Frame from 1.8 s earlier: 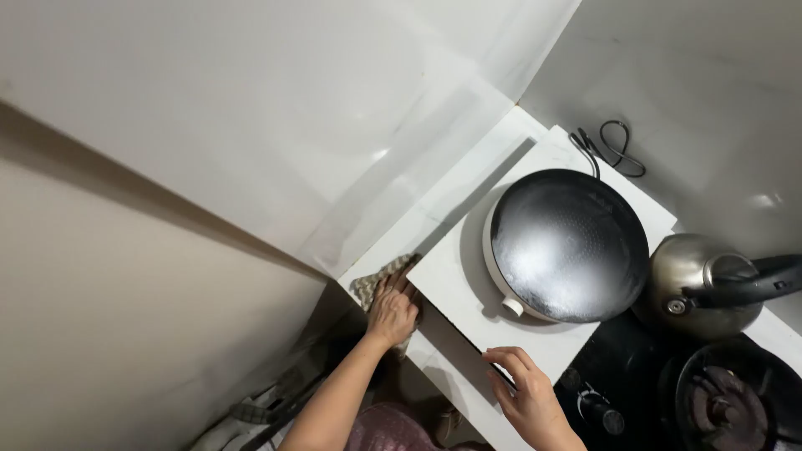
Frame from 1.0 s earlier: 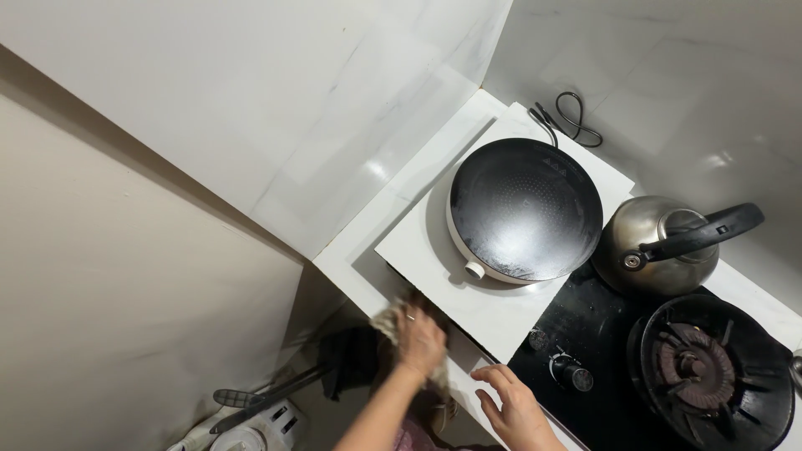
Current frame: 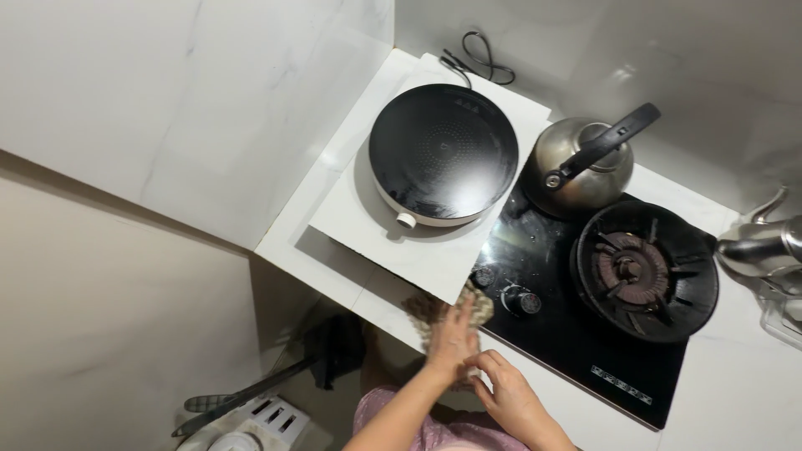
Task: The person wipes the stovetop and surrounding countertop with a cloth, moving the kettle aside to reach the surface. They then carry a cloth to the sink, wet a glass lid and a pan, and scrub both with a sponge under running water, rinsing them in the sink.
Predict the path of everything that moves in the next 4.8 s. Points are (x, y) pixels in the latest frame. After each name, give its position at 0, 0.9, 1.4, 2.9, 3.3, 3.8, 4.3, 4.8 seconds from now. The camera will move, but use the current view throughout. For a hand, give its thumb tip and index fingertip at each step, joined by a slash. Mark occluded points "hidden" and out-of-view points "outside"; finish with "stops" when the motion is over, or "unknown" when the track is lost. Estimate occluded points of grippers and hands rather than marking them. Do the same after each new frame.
zigzag patterned cloth: (445, 316) (396, 319) (518, 348) (764, 382) (647, 347) (584, 261) (635, 236) (670, 177)
steel kettle with black handle: (583, 163) (583, 163) (583, 163) (583, 163) (583, 163) (583, 163) (583, 163) (572, 150)
left hand: (472, 328)/(463, 294) (403, 294)/(382, 288) (534, 358)/(497, 321) (626, 362)/(588, 332) (593, 362)/(567, 349) (543, 319)/(521, 302) (548, 228)/(541, 206) (565, 158)/(559, 133)
right hand: (472, 381)/(466, 364) (493, 389)/(487, 371) (545, 403)/(541, 387) (625, 366)/(661, 339) (552, 341)/(561, 303) (527, 278)/(532, 250) (567, 215)/(573, 201) (621, 119)/(618, 93)

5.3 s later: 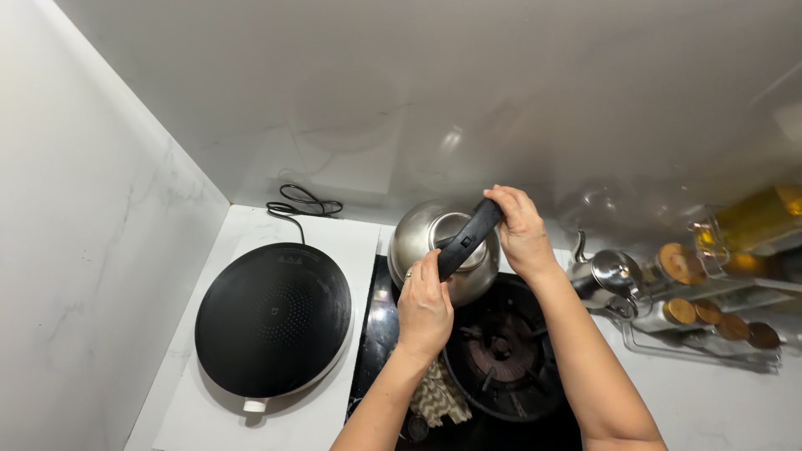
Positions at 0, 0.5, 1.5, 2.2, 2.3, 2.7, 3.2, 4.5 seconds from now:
zigzag patterned cloth: (437, 395) (437, 395) (398, 341) (382, 307) (375, 325) (398, 279) (373, 364) (424, 409)
steel kettle with black handle: (446, 252) (502, 319) (521, 336) stops
left hand: (442, 282)/(435, 250) (470, 314)/(481, 285) (393, 373)/(385, 342) (388, 391)/(379, 357) (386, 390)/(378, 357) (384, 408)/(375, 372) (402, 436)/(397, 404) outside/(423, 449)
right hand: (499, 214)/(488, 193) (561, 307)/(560, 278) (393, 370)/(393, 328) (364, 315)/(365, 297) (373, 345)/(369, 311) (391, 273)/(408, 251) (370, 361)/(358, 341) (434, 393)/(409, 393)

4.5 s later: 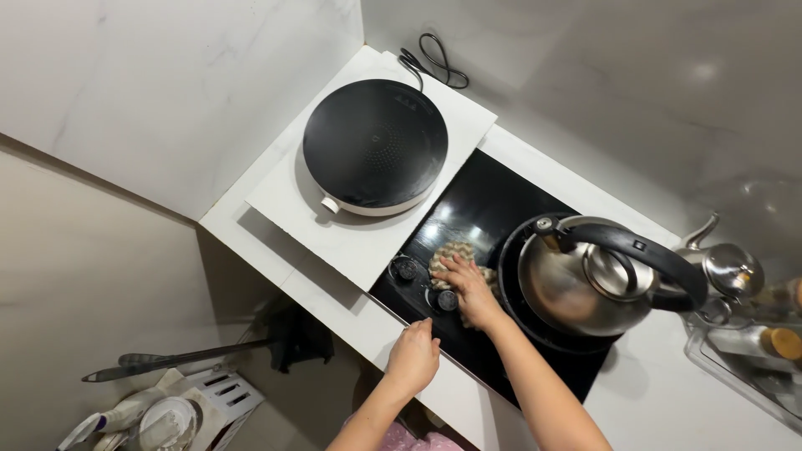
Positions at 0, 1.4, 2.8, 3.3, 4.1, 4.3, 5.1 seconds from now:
zigzag patterned cloth: (456, 269) (441, 326) (403, 301) (453, 335) (427, 286) (402, 274) (431, 276)
left hand: (435, 339)/(427, 319) (435, 376)/(428, 365) (363, 345)/(368, 335) (383, 349)/(389, 333) (401, 331)/(386, 294) (394, 308)/(382, 280) (375, 318)/(376, 288)
right hand: (454, 286)/(433, 274) (429, 350)/(421, 320) (388, 322)/(399, 291) (463, 335)/(472, 312) (431, 304)/(425, 272) (397, 297)/(384, 271) (413, 296)/(413, 274)

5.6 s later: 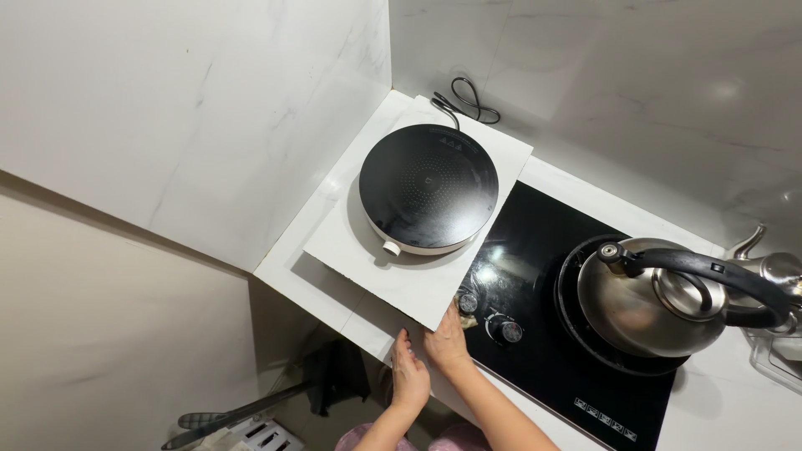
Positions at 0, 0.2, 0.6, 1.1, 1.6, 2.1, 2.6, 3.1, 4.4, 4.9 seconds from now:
zigzag patterned cloth: (464, 319) (457, 335) (367, 304) (313, 255) (277, 259) (303, 281) (417, 342) (532, 399) outside (483, 393)
left hand: (414, 358)/(401, 327) (408, 357)/(394, 327) (373, 360)/(357, 329) (313, 359)/(291, 333) (287, 357)/(263, 334) (314, 359)/(290, 336) (412, 377)/(387, 357) (517, 410)/(503, 382) (555, 421)/(545, 389) (447, 367)/(474, 361)
right hand: (426, 318)/(425, 294) (421, 333)/(427, 304) (359, 312)/(366, 294) (299, 277)/(304, 249) (268, 274)/(262, 257) (302, 312)/(293, 291) (400, 374)/(395, 348) (517, 433)/(513, 403) outside/(531, 430) (492, 372)/(484, 353)

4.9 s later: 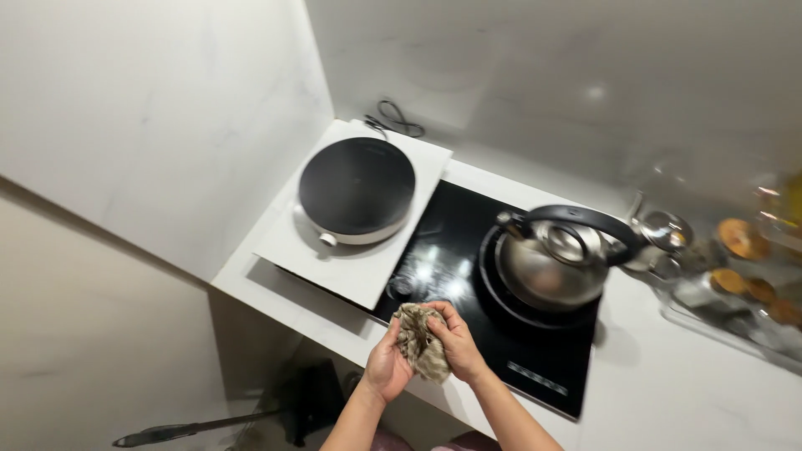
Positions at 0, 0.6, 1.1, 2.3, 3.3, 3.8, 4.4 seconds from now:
zigzag patterned cloth: (422, 341) (341, 266) (363, 214) (397, 179) (325, 229) (282, 223) (300, 256)
left hand: (391, 320)/(416, 317) (318, 257)/(345, 262) (351, 249)/(348, 225) (356, 249)/(342, 222) (309, 289)/(289, 270) (285, 302)/(263, 288) (291, 297)/(273, 279)
right hand: (427, 320)/(423, 307) (339, 280)/(338, 255) (364, 234)/(365, 213) (399, 191)/(405, 177) (306, 243)/(309, 233) (288, 227)/(289, 203) (294, 263)/(295, 243)

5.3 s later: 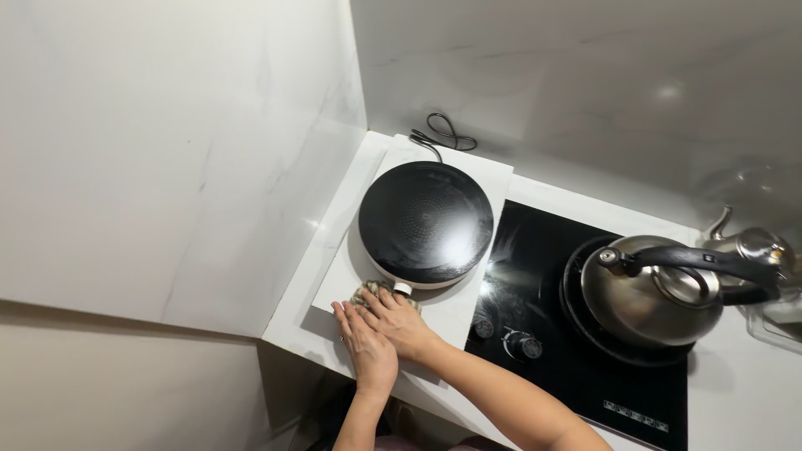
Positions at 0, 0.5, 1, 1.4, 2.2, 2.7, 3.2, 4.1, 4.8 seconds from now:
zigzag patterned cloth: (381, 297) (434, 310) (439, 263) (486, 214) (346, 273) (377, 302) (305, 282) (338, 332) (419, 351)
left hand: (373, 330)/(345, 303) (417, 321)/(393, 292) (417, 319)/(394, 289) (415, 326)/(392, 298) (385, 339)/(354, 319) (376, 343)/(351, 320) (328, 362)/(297, 340) (316, 368)/(284, 351) (381, 324)/(351, 302)
right hand: (371, 331)/(358, 305) (429, 336)/(421, 318) (442, 286)/(434, 267) (482, 213)/(485, 203) (357, 278)/(344, 264) (380, 324)/(368, 305) (308, 292)/(296, 275) (322, 357)/(323, 337) (430, 374)/(418, 354)

